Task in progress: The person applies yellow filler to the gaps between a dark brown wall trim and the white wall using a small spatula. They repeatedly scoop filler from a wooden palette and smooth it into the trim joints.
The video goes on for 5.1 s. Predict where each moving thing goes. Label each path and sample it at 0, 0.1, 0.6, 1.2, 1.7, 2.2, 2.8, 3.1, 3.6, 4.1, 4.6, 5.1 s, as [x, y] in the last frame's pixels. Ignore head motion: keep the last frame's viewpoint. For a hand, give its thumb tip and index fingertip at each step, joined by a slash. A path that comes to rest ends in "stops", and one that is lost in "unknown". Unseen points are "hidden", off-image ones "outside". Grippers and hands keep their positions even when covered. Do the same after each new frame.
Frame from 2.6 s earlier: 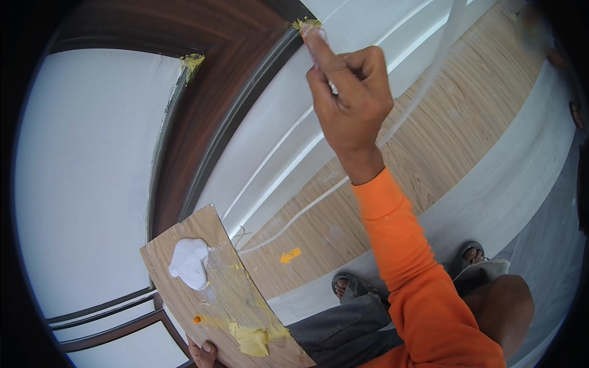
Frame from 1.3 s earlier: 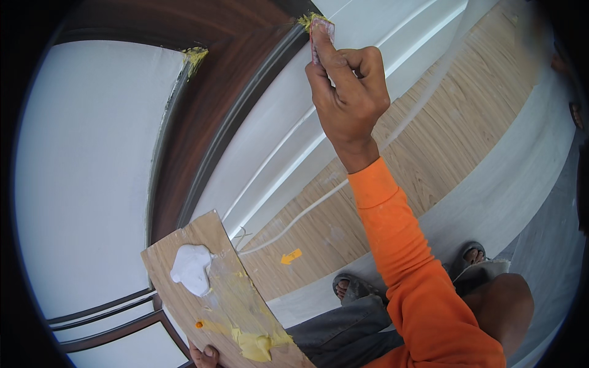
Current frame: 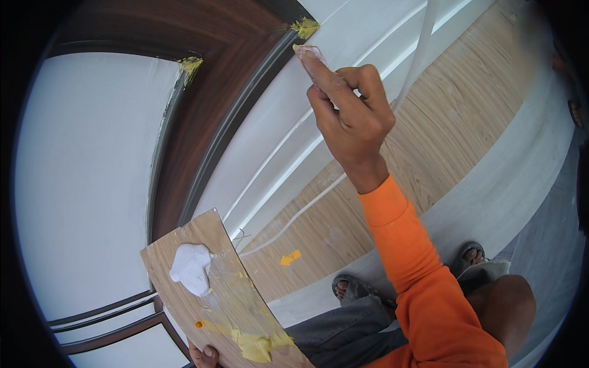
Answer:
wooden palette board: [222, 297] [222, 298] [221, 298] [221, 297] [222, 299] [224, 294] [221, 297] [217, 297] [221, 293] [276, 261] [320, 249] [335, 260]
small red card spatula: [311, 63] [321, 54] [315, 56] [326, 52] [340, 64] [302, 95] [238, 64] [232, 80] [228, 95] [302, 53] [349, 173] [448, 242]
left hand: [194, 336]/[191, 319] [194, 336]/[191, 319] [195, 337]/[190, 318] [197, 339]/[190, 318] [201, 340]/[191, 317] [212, 342]/[199, 315] [211, 344]/[198, 317] [207, 343]/[196, 317] [204, 341]/[200, 314] [235, 307]/[245, 269] [265, 280]/[281, 237] [273, 290]/[291, 243]
right hand: [313, 83]/[307, 56] [323, 76]/[321, 46] [320, 73]/[312, 47] [328, 71]/[325, 39] [346, 78]/[339, 50] [311, 118]/[313, 73] [259, 84]/[225, 55] [241, 95]/[212, 73] [251, 109]/[203, 96] [321, 46]/[298, 35] [379, 201]/[350, 144] [471, 260]/[460, 226]

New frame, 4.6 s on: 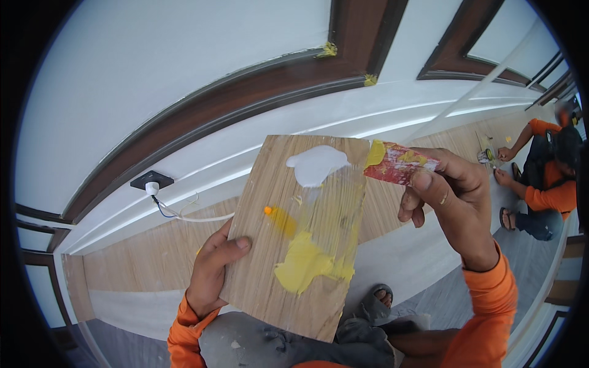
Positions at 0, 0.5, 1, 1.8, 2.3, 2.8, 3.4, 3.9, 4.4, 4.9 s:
wooden palette board: [299, 230] [316, 240] [320, 238] [313, 231] [301, 224] [303, 219] [299, 215] stops
small red card spatula: [399, 164] [415, 224] [390, 254] [397, 244] [409, 199] [408, 63] [397, 57] stops
left hand: [245, 243]/[257, 214] [264, 249]/[271, 220] [267, 250]/[274, 217] [274, 250]/[272, 215] [265, 241]/[268, 212] [277, 243]/[282, 217] [266, 244]/[270, 222] [265, 244]/[269, 221] [263, 244]/[268, 221] [260, 246]/[265, 222]
right hand: [416, 174]/[398, 154] [425, 239]/[425, 213] [390, 260]/[389, 253] [412, 249]/[395, 238] [432, 202]/[411, 200] [414, 69]/[419, 45] [401, 60]/[409, 45] [400, 60]/[409, 48] [399, 60]/[407, 49] [400, 58]/[402, 51]

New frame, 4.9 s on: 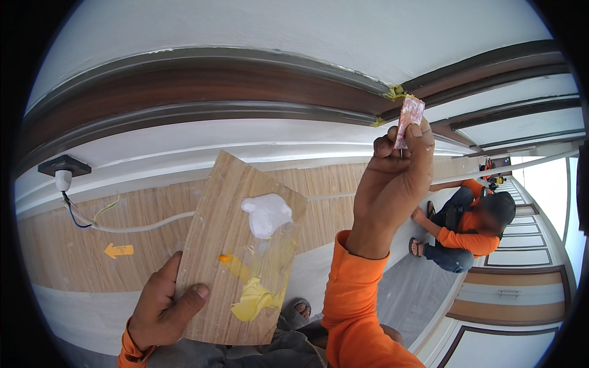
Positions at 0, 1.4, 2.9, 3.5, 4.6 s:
wooden palette board: [241, 253] [241, 249] [240, 253] [231, 243] [231, 242]
small red card spatula: [410, 121] [409, 135] [446, 149] [429, 120] [410, 123]
left hand: [204, 289]/[201, 250] [200, 286]/[197, 244] [197, 297]/[187, 246] [191, 286]/[188, 241] [187, 282]/[178, 238]
right hand: [419, 130]/[419, 119] [410, 151]/[401, 122] [435, 170]/[451, 145] [418, 141]/[431, 126] [399, 134]/[412, 134]

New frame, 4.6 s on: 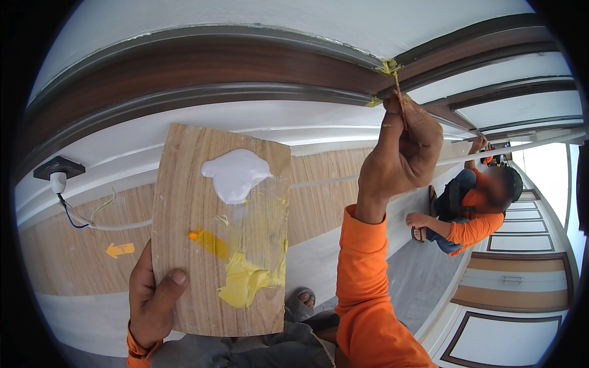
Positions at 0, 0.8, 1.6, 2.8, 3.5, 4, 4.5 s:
wooden palette board: [223, 230] [218, 234] [194, 237] [196, 236] [201, 236] [206, 235] [144, 267]
small red card spatula: [399, 97] [387, 92] [380, 98] [374, 95] [373, 94] [398, 102] [371, 108]
left hand: [179, 272]/[171, 229] [173, 276]/[167, 232] [154, 280]/[147, 237] [154, 278]/[147, 234] [158, 279]/[152, 236] [163, 279]/[156, 234] [114, 324]/[97, 261]
right hand: [389, 109]/[403, 108] [378, 115]/[390, 112] [372, 101]/[386, 118] [368, 100]/[391, 93] [375, 99]/[395, 90] [394, 107]/[411, 96] [363, 114]/[377, 118]

